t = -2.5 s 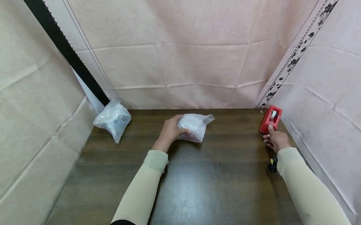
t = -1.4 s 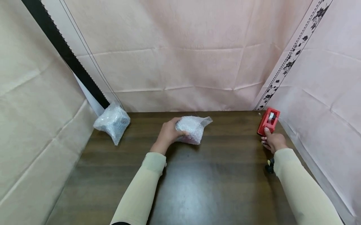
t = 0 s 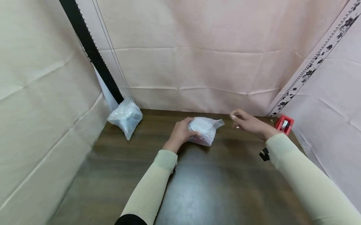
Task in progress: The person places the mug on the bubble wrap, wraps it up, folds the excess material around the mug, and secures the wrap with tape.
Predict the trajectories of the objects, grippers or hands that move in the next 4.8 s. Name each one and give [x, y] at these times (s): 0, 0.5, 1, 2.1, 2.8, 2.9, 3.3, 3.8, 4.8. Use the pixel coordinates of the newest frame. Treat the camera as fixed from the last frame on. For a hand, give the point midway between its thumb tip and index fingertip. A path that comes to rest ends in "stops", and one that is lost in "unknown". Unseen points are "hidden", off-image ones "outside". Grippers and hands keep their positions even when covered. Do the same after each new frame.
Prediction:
right hand: [230, 117] [194, 114] [194, 121] [191, 115] [195, 121] [195, 121] [198, 119] [212, 124] [207, 132]

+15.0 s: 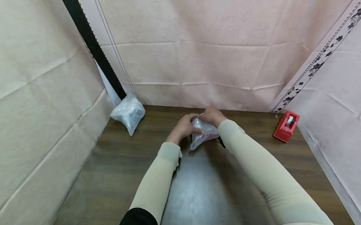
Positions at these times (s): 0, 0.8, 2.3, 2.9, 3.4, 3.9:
pink mug in bubble wrap: [203, 131] [205, 128] [204, 127] [203, 126] [183, 121] [165, 118]
left hand: [201, 123] [201, 123] [200, 124] [200, 125] [176, 122] [160, 118]
right hand: [199, 120] [206, 121] [208, 130] [208, 130] [214, 130] [214, 142]

